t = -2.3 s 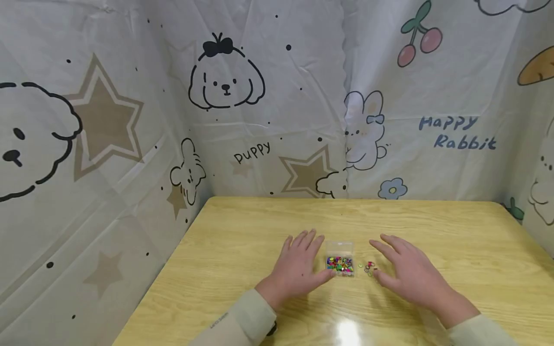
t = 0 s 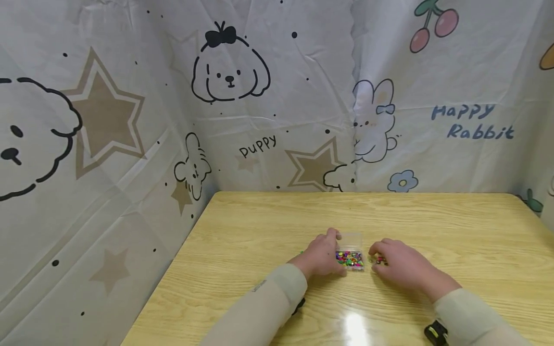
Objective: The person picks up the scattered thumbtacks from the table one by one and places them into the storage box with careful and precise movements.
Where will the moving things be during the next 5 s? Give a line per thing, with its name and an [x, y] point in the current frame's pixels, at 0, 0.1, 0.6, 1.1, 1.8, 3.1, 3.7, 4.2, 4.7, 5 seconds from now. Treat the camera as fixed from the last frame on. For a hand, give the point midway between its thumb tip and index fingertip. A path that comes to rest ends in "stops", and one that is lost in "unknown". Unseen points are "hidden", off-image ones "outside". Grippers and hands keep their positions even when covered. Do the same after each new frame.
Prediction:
yellow thumbtack: [370, 260] [370, 260] [371, 260] hidden hidden [362, 255] [359, 256] [359, 257] hidden hidden
left hand: [336, 251] [336, 252] [335, 260] stops

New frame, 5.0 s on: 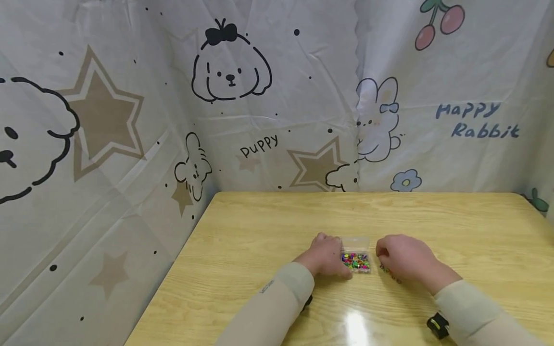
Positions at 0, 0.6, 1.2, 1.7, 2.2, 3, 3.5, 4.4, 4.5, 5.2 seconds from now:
small colored thumbtack: hidden hidden hidden [373, 256] [366, 256] [362, 260] [360, 260] hidden hidden hidden
right hand: [369, 254] [372, 256] [372, 256] [365, 254] [359, 256] [356, 258] [355, 260] [353, 257] [355, 256] [369, 248]

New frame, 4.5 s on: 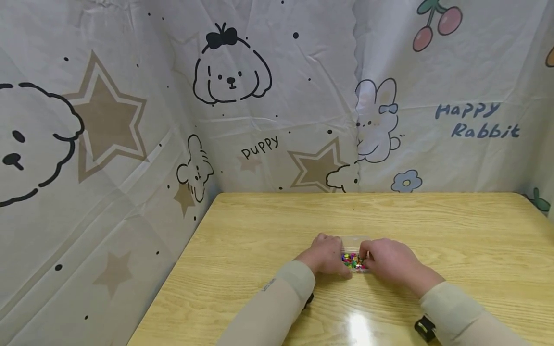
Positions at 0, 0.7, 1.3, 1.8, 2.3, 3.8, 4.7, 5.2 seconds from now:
small colored thumbtack: hidden hidden [389, 260] [389, 260] [388, 260] [387, 259] [377, 259] [372, 259]
right hand: [355, 256] [369, 248] [378, 250] [381, 255] [379, 256] [377, 255] [370, 254] [364, 256]

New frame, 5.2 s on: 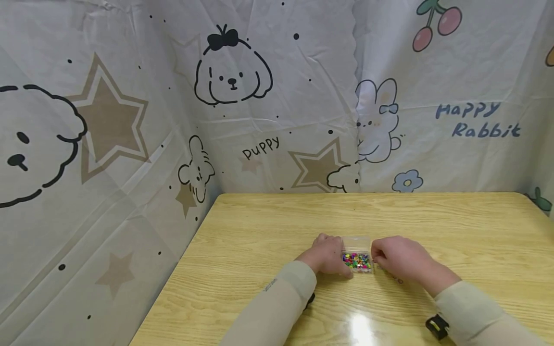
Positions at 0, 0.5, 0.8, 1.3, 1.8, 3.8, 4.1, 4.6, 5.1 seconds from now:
right hand: [366, 255] [360, 256] [359, 258] [358, 258] [358, 259] [377, 251] [375, 253] stops

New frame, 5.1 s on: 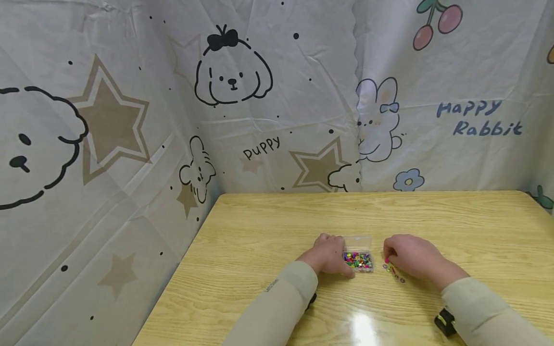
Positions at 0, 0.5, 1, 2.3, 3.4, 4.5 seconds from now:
small colored thumbtack: [387, 259] [385, 257] [378, 254] [367, 257] hidden hidden
right hand: [378, 255] [375, 253] [371, 251] [360, 257] [367, 252] [378, 256]

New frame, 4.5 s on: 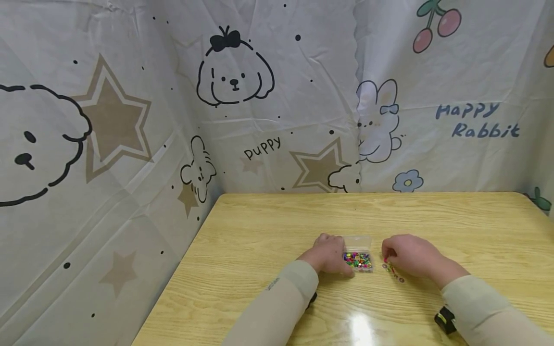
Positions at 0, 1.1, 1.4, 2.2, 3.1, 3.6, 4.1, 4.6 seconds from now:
red thumbtack: [386, 261] [385, 259] [385, 259] [382, 258] [376, 257] [370, 258] stops
right hand: [377, 255] [376, 255] [376, 255] [375, 255] [368, 254] [363, 257] stops

